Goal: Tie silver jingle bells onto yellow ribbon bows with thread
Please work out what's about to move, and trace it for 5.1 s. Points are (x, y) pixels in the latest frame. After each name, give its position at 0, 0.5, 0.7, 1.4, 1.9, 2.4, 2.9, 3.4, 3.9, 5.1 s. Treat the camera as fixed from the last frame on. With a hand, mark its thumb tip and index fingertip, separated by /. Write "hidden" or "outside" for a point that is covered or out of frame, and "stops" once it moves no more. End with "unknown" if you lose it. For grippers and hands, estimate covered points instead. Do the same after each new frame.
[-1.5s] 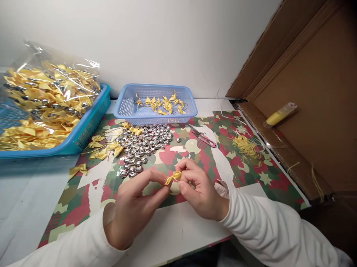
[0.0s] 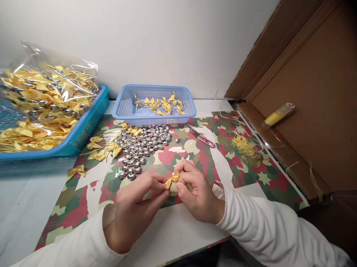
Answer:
yellow ribbon bow with silver bell: (172, 179) (172, 179) (172, 180) (168, 179) (172, 181) (173, 174) (163, 175) (165, 173) (172, 187) (181, 194)
sewing needle with thread: hidden hidden hidden (168, 178) (192, 146) (232, 94) hidden hidden hidden hidden
left hand: (166, 186)/(162, 197) (168, 186)/(163, 197) (169, 189)/(164, 199) (164, 186)/(160, 195) (169, 181)/(167, 194) (167, 176)/(165, 181) (168, 174)/(164, 178) (169, 179)/(165, 177) (168, 196)/(173, 197) (187, 206)/(190, 198)
right hand: (178, 185)/(187, 196) (177, 185)/(187, 195) (177, 183)/(185, 195) (171, 190)/(180, 181) (171, 170)/(171, 175) (225, 106)/(220, 116) (170, 177)/(168, 178) (189, 153)/(186, 145) (186, 125)/(186, 127) (175, 133)/(177, 134)

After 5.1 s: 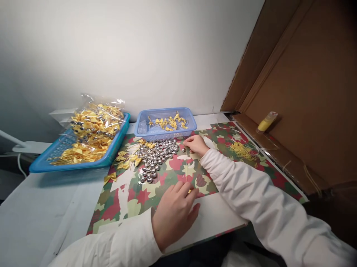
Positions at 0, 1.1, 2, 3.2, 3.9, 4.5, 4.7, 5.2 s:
thin yellow cord loop: hidden hidden (183, 165) (183, 171) (181, 171) (182, 175) (181, 174) (185, 168)
left hand: (195, 201)/(198, 195) (160, 157)/(157, 168) (179, 173)/(178, 176) (183, 172)/(184, 172) (179, 171)/(180, 174) (180, 174)/(181, 174) (179, 173)/(182, 172) (183, 180)/(181, 178)
right hand: (182, 144)/(183, 144) (181, 155)/(179, 152) (186, 163)/(187, 161) (185, 165)/(188, 166) (185, 169)/(185, 165) (185, 169)/(183, 174) (185, 168)/(182, 174) (187, 165)/(188, 170)

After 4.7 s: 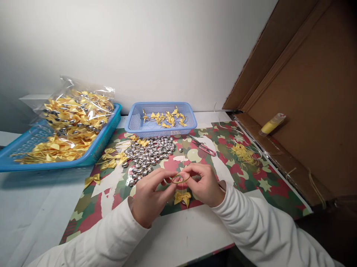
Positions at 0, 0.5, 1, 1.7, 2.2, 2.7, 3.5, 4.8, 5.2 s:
yellow ribbon bow with silver bell: (182, 197) (182, 197) (184, 198) (180, 173) (178, 174) (177, 174) (176, 178) (172, 143) (172, 138)
thin yellow cord loop: (177, 180) (182, 173) (183, 173) (181, 180) (179, 180) (178, 179) (176, 179) hidden hidden
left hand: (175, 179)/(178, 178) (179, 185)/(177, 183) (180, 199)/(179, 197) (180, 179)/(175, 179) (184, 181)/(177, 177) (181, 178)/(176, 178) (181, 181)/(178, 186) (168, 146)/(164, 151) (171, 140)/(163, 143)
right hand: (182, 173)/(179, 179) (185, 169)/(185, 176) (185, 171)/(186, 175) (184, 173)/(183, 179) (184, 173)/(181, 179) (183, 174)/(185, 183) (182, 175)/(182, 182) (224, 84)/(199, 109) (203, 108)/(190, 124)

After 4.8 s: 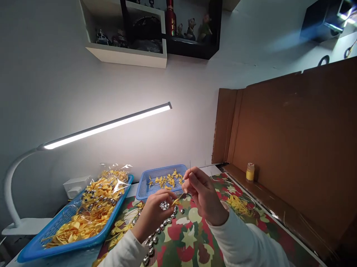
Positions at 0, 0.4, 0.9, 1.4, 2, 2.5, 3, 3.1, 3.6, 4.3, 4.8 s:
yellow ribbon bow with silver bell: (176, 202) (176, 199) (165, 190) (163, 190) (165, 192) (165, 192) (166, 194) (166, 195) (166, 196) (167, 197) (168, 199)
sewing needle with thread: (190, 167) hidden hidden hidden hidden hidden hidden hidden hidden (171, 199) (171, 199)
left hand: (173, 206)/(171, 211) (175, 200)/(169, 204) (162, 190)/(159, 195) (162, 192)/(157, 199) (163, 194)/(159, 200) (163, 194)/(158, 200) (164, 196)/(160, 201) (163, 196)/(160, 201) (163, 195)/(160, 200) (164, 196)/(161, 199) (164, 199)/(162, 201)
right hand: (190, 173)/(185, 181) (187, 179)/(183, 187) (168, 205)/(165, 215) (170, 205)/(168, 208) (172, 203)/(170, 207) (172, 203)/(170, 208) (172, 203)/(171, 207) (173, 203)/(171, 208) (174, 202)/(172, 207) (175, 201)/(172, 205) (175, 199)/(172, 205)

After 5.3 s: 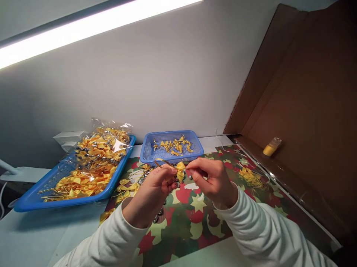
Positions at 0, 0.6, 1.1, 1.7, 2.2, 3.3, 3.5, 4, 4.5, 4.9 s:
thin yellow cord loop: (163, 162) (165, 164) (164, 167) (164, 169) (167, 163) hidden hidden hidden hidden hidden
left hand: (177, 170)/(172, 172) (177, 171)/(174, 174) (177, 170)/(172, 175) (176, 169)/(170, 177) (176, 168)/(169, 175) (180, 169)/(175, 173) (178, 166)/(172, 172) (180, 167)/(173, 172) (182, 167)/(177, 165) (184, 173)/(180, 170)
right hand: (193, 169)/(186, 176) (194, 167)/(187, 174) (189, 166)/(184, 172) (193, 166)/(184, 172) (183, 169)/(179, 169) (184, 165)/(180, 169) (200, 160)/(196, 162) (237, 142)/(231, 145) (205, 151)/(201, 151) (197, 161)/(198, 167)

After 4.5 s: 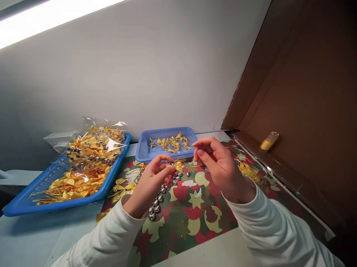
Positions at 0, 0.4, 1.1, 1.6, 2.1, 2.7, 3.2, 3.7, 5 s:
thin yellow cord loop: hidden hidden (170, 158) (169, 156) (168, 156) (167, 159) (168, 160) hidden (164, 152)
left hand: (178, 165)/(173, 162) (179, 170)/(175, 168) (177, 169)/(170, 172) (177, 171)/(176, 172) (179, 175)/(177, 171) (180, 174)/(174, 172) (179, 170)/(167, 175) (180, 171)/(168, 176) (175, 166)/(173, 171)
right hand: (201, 148)/(196, 147) (192, 158)/(193, 164) (189, 170)/(187, 177) (191, 171)/(187, 177) (191, 173)/(188, 179) (190, 172)/(186, 179) (187, 171)/(184, 177) stops

